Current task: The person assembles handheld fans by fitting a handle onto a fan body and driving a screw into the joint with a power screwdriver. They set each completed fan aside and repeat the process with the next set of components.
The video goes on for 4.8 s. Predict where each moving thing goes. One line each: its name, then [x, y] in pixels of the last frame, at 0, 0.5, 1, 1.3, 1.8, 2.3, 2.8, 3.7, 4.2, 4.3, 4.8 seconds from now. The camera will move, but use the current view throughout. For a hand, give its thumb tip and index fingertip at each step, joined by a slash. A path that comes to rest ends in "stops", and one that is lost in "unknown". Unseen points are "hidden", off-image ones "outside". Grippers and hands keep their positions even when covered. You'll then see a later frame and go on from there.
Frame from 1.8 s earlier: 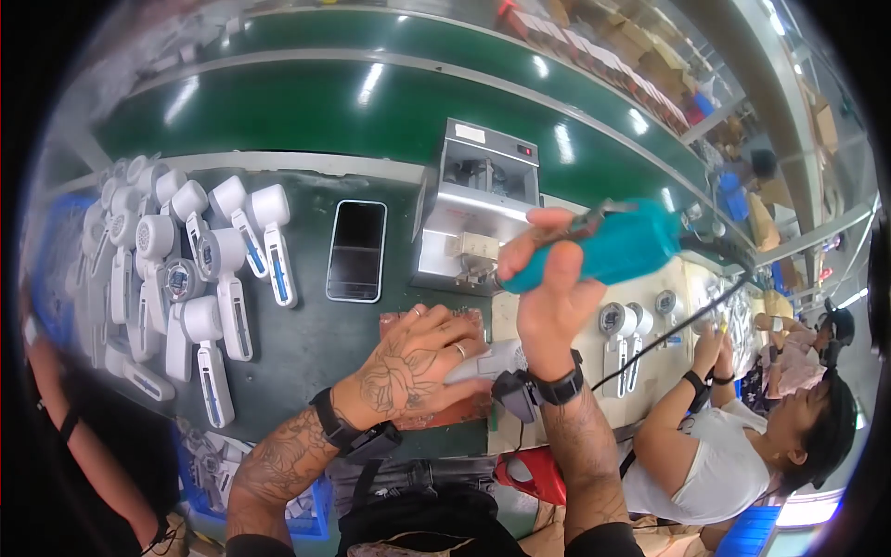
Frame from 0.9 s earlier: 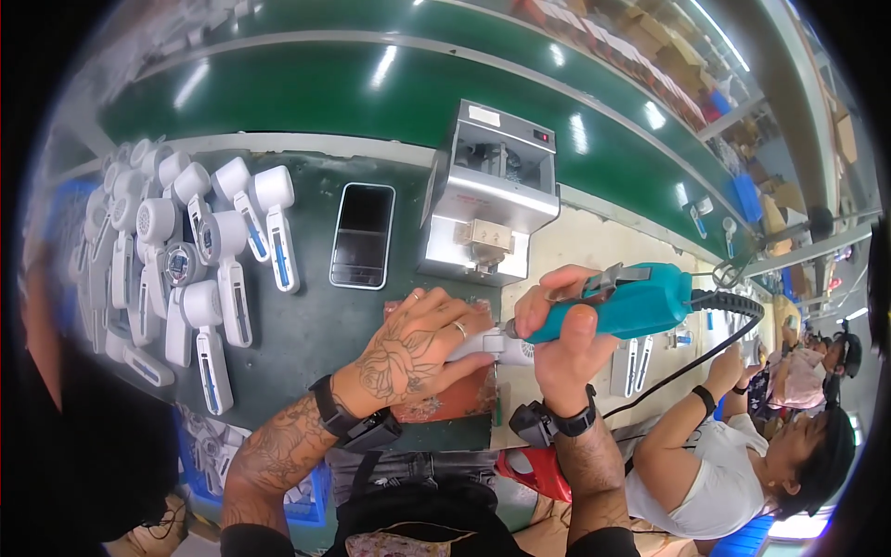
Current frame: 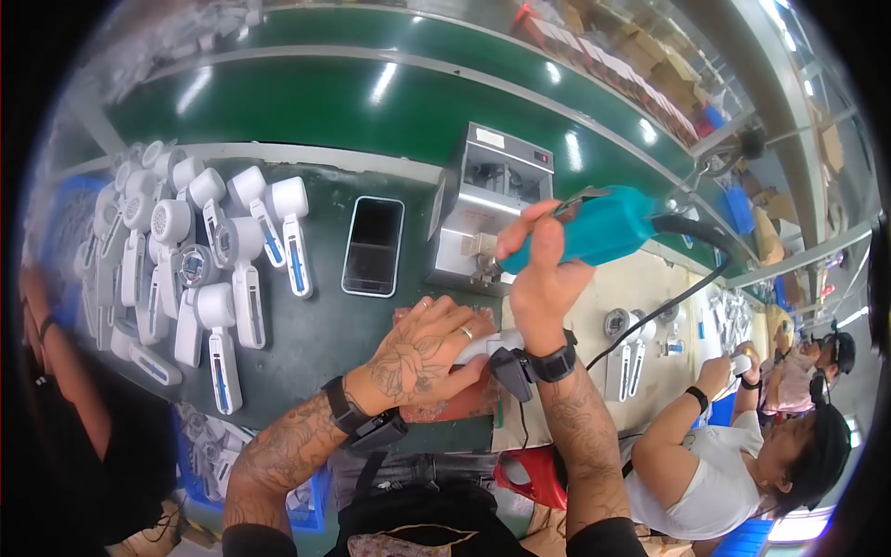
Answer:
teal power screwdriver: [585, 233] [619, 327] [602, 342] [604, 350] [641, 420] [616, 404] [603, 434] [639, 442] [661, 363] [655, 334] [579, 225]
white handheld fan: [490, 347] [494, 350] [492, 350] [489, 350] [484, 367] [93, 282] hidden hidden hidden hidden hidden
white handheld fan: [615, 348] [615, 348] [615, 348] [615, 348] [615, 348] [615, 348] [615, 348] [643, 337] [533, 351] [521, 354] [488, 346]
left hand: [476, 364]/[485, 329] [483, 362]/[491, 327] [480, 364]/[485, 332] [482, 363]/[486, 335] [459, 388]/[467, 357] [97, 306]/[89, 300] [102, 179]/[93, 158] [598, 340]/[596, 319] [480, 348]/[485, 329] [482, 350]/[483, 329] [482, 367]/[496, 330]
right hand: [547, 222]/[531, 214] [597, 339]/[562, 303] [575, 353]/[552, 326] [571, 355]/[551, 332] [640, 436]/[614, 393] [612, 429]/[586, 377] [587, 447]/[563, 403] [626, 466]/[600, 418] [667, 375]/[615, 339] [652, 348]/[601, 303] [544, 226]/[520, 215]

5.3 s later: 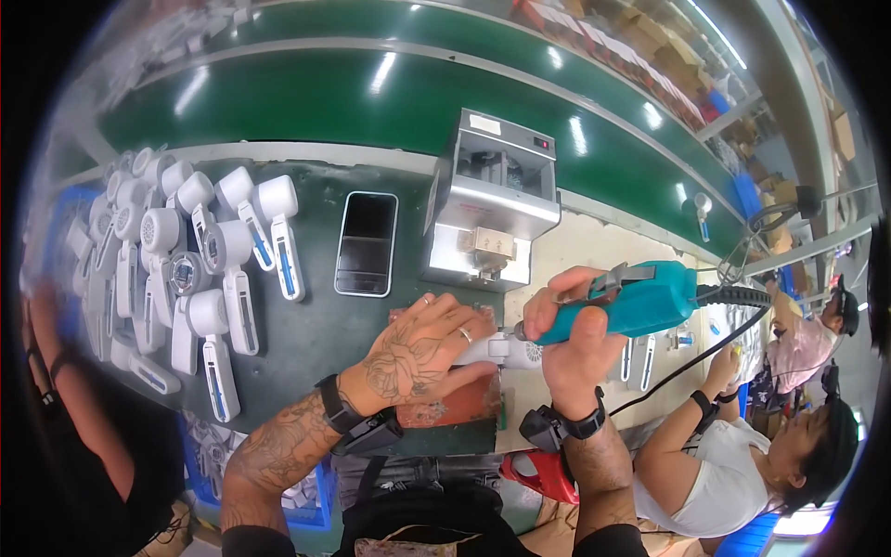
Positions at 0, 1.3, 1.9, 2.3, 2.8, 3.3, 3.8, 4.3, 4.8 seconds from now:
teal power screwdriver: [620, 306] [586, 226] [621, 347] [613, 351] [656, 424] [636, 430] [639, 454] [643, 454] [641, 404]
white handheld fan: [496, 351] [494, 349] [499, 349] [497, 346] [446, 400] [80, 244] hidden hidden hidden
white handheld fan: [625, 361] [625, 361] [625, 361] [625, 361] [625, 361] [625, 361] [625, 361] [609, 303] [515, 351]
left hand: [486, 370]/[489, 327] [480, 361]/[487, 324] [481, 360]/[490, 329] [485, 357]/[493, 330] [428, 389]/[436, 361] [85, 240]/[76, 239] [585, 321]/[575, 297] [608, 319]/[592, 302] [495, 367]/[503, 342]
right hand: [595, 319]/[557, 282] [552, 224]/[527, 218] [598, 364]/[561, 320] [590, 363]/[562, 336] [696, 442]/[653, 396] [634, 457]/[598, 403] [616, 475]/[593, 426] [618, 475]/[601, 427] [632, 426]/[595, 369]

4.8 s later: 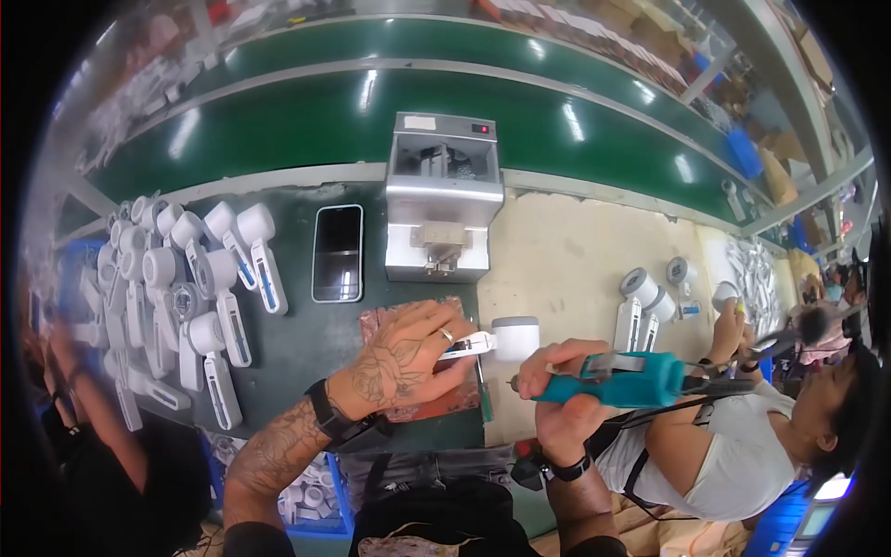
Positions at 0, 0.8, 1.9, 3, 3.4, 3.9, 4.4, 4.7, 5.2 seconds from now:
teal power screwdriver: [610, 383] [582, 347] [590, 317] [542, 277] [539, 274] [514, 198] [558, 319] [551, 310] [572, 301]
white handheld fan: [487, 341] [447, 356] [449, 355] [428, 338] [432, 335] [422, 339] [418, 340] [417, 337] [424, 384]
left hand: [466, 360]/[470, 334] [463, 373]/[463, 339] [459, 361]/[457, 332] [460, 357]/[453, 316] [463, 356]/[452, 317] [454, 357]/[455, 314] [449, 353]/[450, 314] [447, 354]/[446, 316] [477, 350]/[464, 315]
right hand: [595, 408]/[559, 350] [566, 373]/[525, 305] [577, 338]/[523, 264] [512, 292]/[492, 262] [497, 288]/[491, 277] [473, 194]/[461, 195] [533, 340]/[512, 291] [520, 333]/[503, 298] [580, 275]/[540, 266]

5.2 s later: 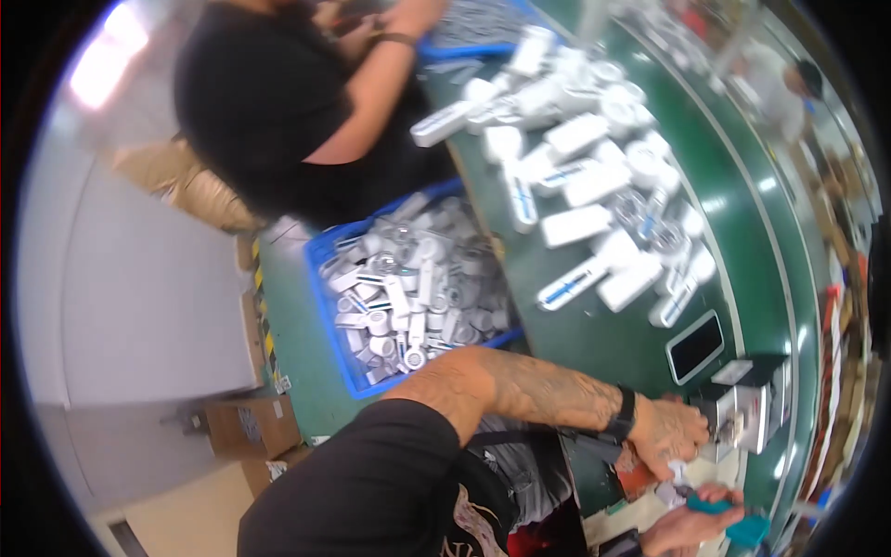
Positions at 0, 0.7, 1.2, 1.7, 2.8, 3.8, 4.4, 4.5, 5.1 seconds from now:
teal power screwdriver: [724, 518] outside outside outside [767, 471] [750, 484] [767, 478] [754, 503] [735, 512]
white handheld fan: [677, 478] [560, 81] hidden hidden hidden hidden hidden hidden hidden
white handheld fan: [726, 524] [726, 524] [726, 524] [716, 507] [693, 462] stops
left hand: [660, 478]/[678, 457] [565, 93]/[549, 73] [709, 491]/[725, 469] [697, 507]/[701, 490] [665, 465]/[687, 449] stops
right hand: [741, 514]/[736, 492] outside/[686, 542] outside outside [770, 457]/[755, 440] [750, 470]/[734, 458] [768, 467]/[755, 449] [758, 492]/[747, 467] [735, 501]/[721, 482]

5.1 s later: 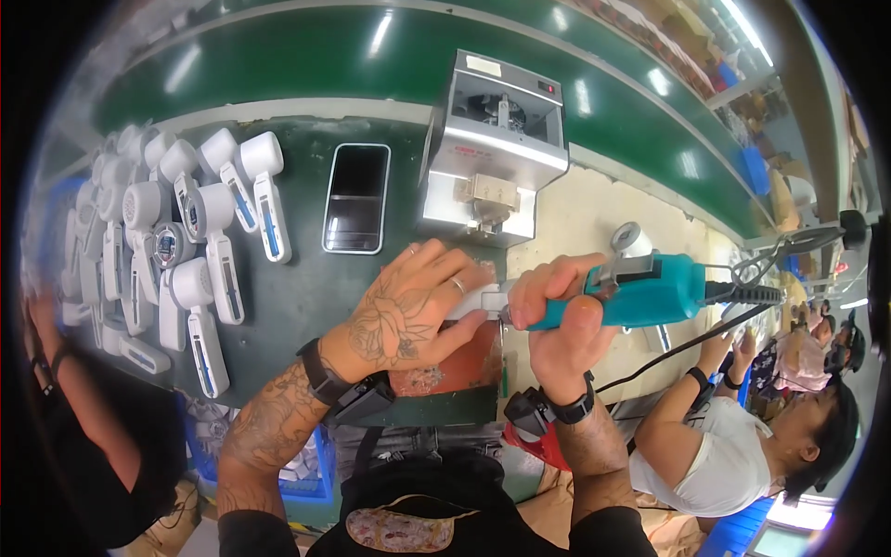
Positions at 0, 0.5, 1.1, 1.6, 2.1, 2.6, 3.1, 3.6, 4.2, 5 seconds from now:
teal power screwdriver: [622, 295] [636, 341] [652, 429] [647, 452] [631, 368] [630, 330] [671, 329] [604, 160] [637, 260] [632, 209]
white handheld fan: [490, 301] [507, 336] [74, 220] hidden hidden hidden hidden hidden hidden hidden
white handheld fan: [629, 246] [629, 246] [629, 246] [632, 260] [633, 267] [533, 309] [515, 313] [492, 311] stops
left hand: [472, 319]/[486, 276] [475, 343]/[485, 313] [110, 194]/[95, 185] [629, 291]/[607, 259] [607, 271]/[600, 243] [519, 335]/[525, 301] [504, 335]/[502, 306] [488, 333]/[486, 290] [493, 329]/[488, 287] [490, 329]/[488, 284]
right hand: [589, 308]/[554, 277] [643, 344]/[598, 311] [646, 458]/[610, 397] [608, 470]/[605, 426] [637, 373]/[624, 352] [631, 324]/[610, 305] [672, 351]/[609, 275] [560, 143]/[523, 150] [621, 271]/[563, 230] [600, 193]/[557, 181]

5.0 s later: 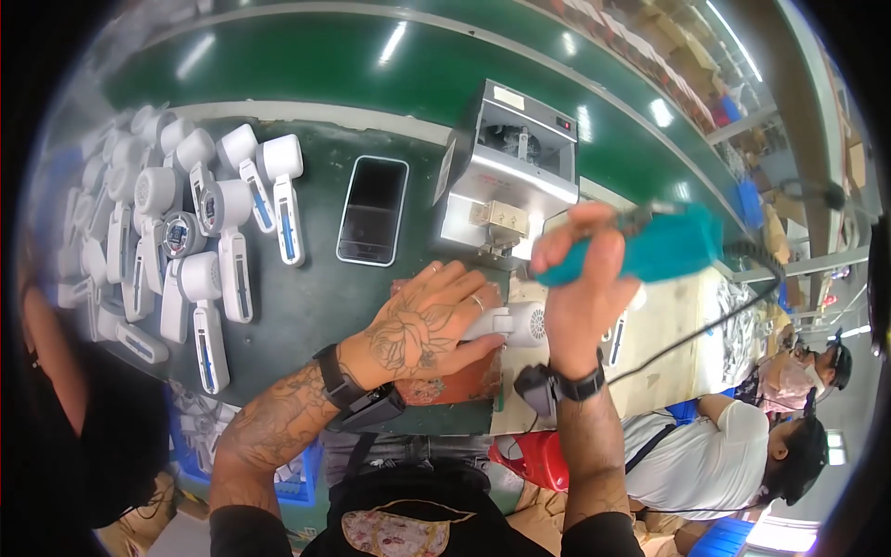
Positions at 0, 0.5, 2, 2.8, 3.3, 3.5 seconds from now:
teal power screwdriver: [633, 248] [627, 252] [605, 441] [626, 460] [631, 381] [627, 374]
white handheld fan: [501, 324] [499, 327] [111, 179] hidden hidden hidden
white handheld fan: [640, 324] [640, 324] [640, 324] [586, 244] [551, 325] [485, 374]
left hand: [493, 343]/[496, 301] [485, 339]/[489, 303] [149, 213]/[139, 189] [592, 264]/[577, 239] [537, 346]/[523, 325] [475, 386]/[481, 372]
right hand: [608, 232]/[571, 217] [604, 243]/[563, 229] [635, 471]/[608, 409] [595, 476]/[588, 426] [603, 389]/[592, 346] [591, 371]/[597, 327]

